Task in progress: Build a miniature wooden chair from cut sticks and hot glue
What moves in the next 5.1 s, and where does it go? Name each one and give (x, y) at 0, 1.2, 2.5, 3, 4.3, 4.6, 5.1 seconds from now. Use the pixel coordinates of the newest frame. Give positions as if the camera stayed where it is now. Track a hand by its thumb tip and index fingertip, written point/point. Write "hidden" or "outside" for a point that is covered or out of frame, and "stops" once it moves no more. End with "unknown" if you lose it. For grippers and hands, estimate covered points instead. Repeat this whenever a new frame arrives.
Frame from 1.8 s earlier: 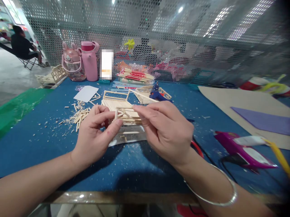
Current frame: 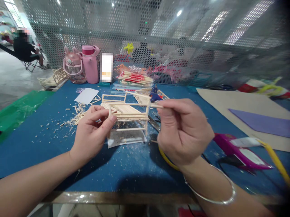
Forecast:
miniature wooden stick chair: (126, 112) (119, 94) (121, 106) (116, 107) (115, 109) stops
short wooden stick: (156, 106) hidden (122, 125) (114, 103) (109, 105) stops
left hand: (114, 116)/(116, 119) (105, 87)/(106, 95) (111, 109)/(113, 112) (113, 107)/(119, 109) (114, 107)/(121, 104) stops
right hand: (161, 108)/(154, 104) (143, 118)/(140, 118) (128, 128)/(124, 129) (119, 102)/(116, 105) (116, 106)/(110, 108) (115, 106)/(111, 107) (118, 105)/(113, 108)

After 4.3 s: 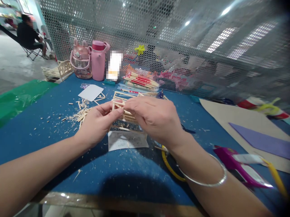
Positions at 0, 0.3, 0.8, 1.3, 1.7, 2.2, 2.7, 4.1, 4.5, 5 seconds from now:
miniature wooden stick chair: (126, 110) (126, 110) (126, 111) (127, 113) (127, 112) (123, 102) stops
short wooden stick: (121, 105) (121, 106) (123, 107) (128, 110) (129, 111) (146, 122) (136, 131) hidden hidden hidden
gray sandpaper strip: (128, 140) (128, 140) (128, 140) (128, 140) (128, 140) (128, 140) (128, 140) (136, 140) stops
left hand: (126, 108)/(133, 106) (126, 108)/(132, 107) (126, 108)/(130, 106) (116, 113)/(129, 112) (126, 118)/(133, 113) (117, 115)/(119, 106) (137, 128)/(137, 130) (135, 144)/(134, 139) stops
right hand: (130, 108)/(121, 109) (128, 107)/(122, 108) (131, 107)/(126, 109) (132, 104)/(126, 107) (131, 104)/(127, 109) (151, 121)/(148, 124) (135, 133)/(136, 133) (142, 135)/(140, 139) (143, 139)/(142, 143) (143, 138)/(141, 143)

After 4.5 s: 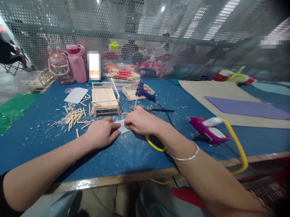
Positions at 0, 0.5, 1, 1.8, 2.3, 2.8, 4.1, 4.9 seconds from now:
gray sandpaper strip: (121, 127) (121, 126) (119, 129) (121, 128) (121, 128) (120, 128) (114, 122) (118, 124)
left hand: (119, 130)/(120, 127) (120, 130)/(120, 126) (113, 122)/(116, 115) (118, 129)/(115, 130) (118, 129)/(115, 129) (117, 129)/(115, 130) (116, 123)/(117, 128) (116, 129)/(118, 110)
right hand: (127, 125)/(128, 129) (127, 125)/(127, 129) (127, 124)/(127, 129) (123, 123)/(123, 126) (121, 121)/(123, 124) (122, 121)/(123, 125) (116, 123)/(115, 120) (121, 126)/(122, 129)

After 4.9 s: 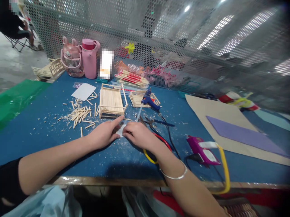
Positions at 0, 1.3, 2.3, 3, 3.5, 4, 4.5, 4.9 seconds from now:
miniature wooden stick chair: (112, 101) (112, 101) (112, 101) (112, 101) (113, 102) (122, 113) (117, 114) (118, 115)
short wooden stick: hidden hidden hidden (122, 129) (127, 123) (140, 116) (121, 109) (115, 110)
gray sandpaper strip: (121, 131) (123, 132) (121, 133) (115, 133) stops
left hand: (118, 135)/(123, 117) (119, 135)/(125, 118) (119, 135)/(124, 118) (121, 131)/(122, 131) (106, 114)/(102, 102) (113, 116)/(113, 116) (113, 116)/(113, 117) (111, 114)/(113, 117)
right hand: (123, 133)/(123, 135) (126, 128)/(126, 131) (125, 129)/(125, 131) (120, 129)/(121, 133) (126, 122)/(127, 124) (140, 116)/(139, 116) (126, 108)/(124, 113) (124, 110)/(116, 112)

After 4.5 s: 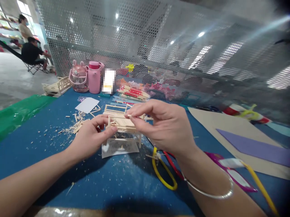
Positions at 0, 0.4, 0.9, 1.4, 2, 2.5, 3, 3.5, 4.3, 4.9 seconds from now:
short wooden stick: (128, 116) (121, 118) (114, 120) (112, 121) (113, 121) (111, 120) (112, 120) (110, 121) stops
left hand: (118, 126)/(118, 127) (116, 124)/(118, 128) (116, 126)/(122, 120) (115, 122)/(120, 119) (117, 124)/(120, 121) (116, 123)/(120, 119) (116, 128)/(122, 121) (114, 124)/(118, 119) stops
right hand: (132, 116)/(132, 120) (131, 117)/(121, 121) (120, 119)/(117, 120) (118, 121)/(114, 122) (118, 121)/(116, 119) (118, 121)/(114, 125) (120, 120)/(115, 123) (118, 120)/(113, 123) (119, 123)/(116, 117) (117, 123)/(113, 126)

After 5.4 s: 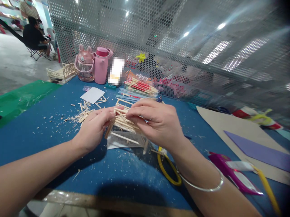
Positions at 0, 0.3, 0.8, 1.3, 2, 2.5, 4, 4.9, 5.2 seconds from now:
miniature wooden stick chair: (128, 123) (130, 122) (128, 108) stops
short wooden stick: (122, 113) (129, 112) (160, 124) (143, 152) (131, 139) (139, 128) (131, 131) (136, 136) (138, 135)
scissors with yellow and red handles: (164, 154) (164, 154) (164, 154) (164, 154) (170, 150) (194, 142) (144, 137) (146, 142) (145, 141)
left hand: (117, 114)/(127, 110) (130, 125)/(132, 121) (123, 122)/(125, 114) (148, 154)/(139, 165) (132, 139)/(131, 140) (141, 125)/(140, 136) (138, 130)/(133, 132) (143, 137)/(138, 141) (144, 136)/(139, 141)
right hand: (131, 114)/(126, 120) (135, 110)/(133, 115) (163, 122)/(162, 126) (144, 153)/(140, 158) (185, 170)/(174, 148) (194, 163)/(180, 134) (131, 160)/(137, 131) (137, 167)/(136, 134) (136, 163)/(136, 133)

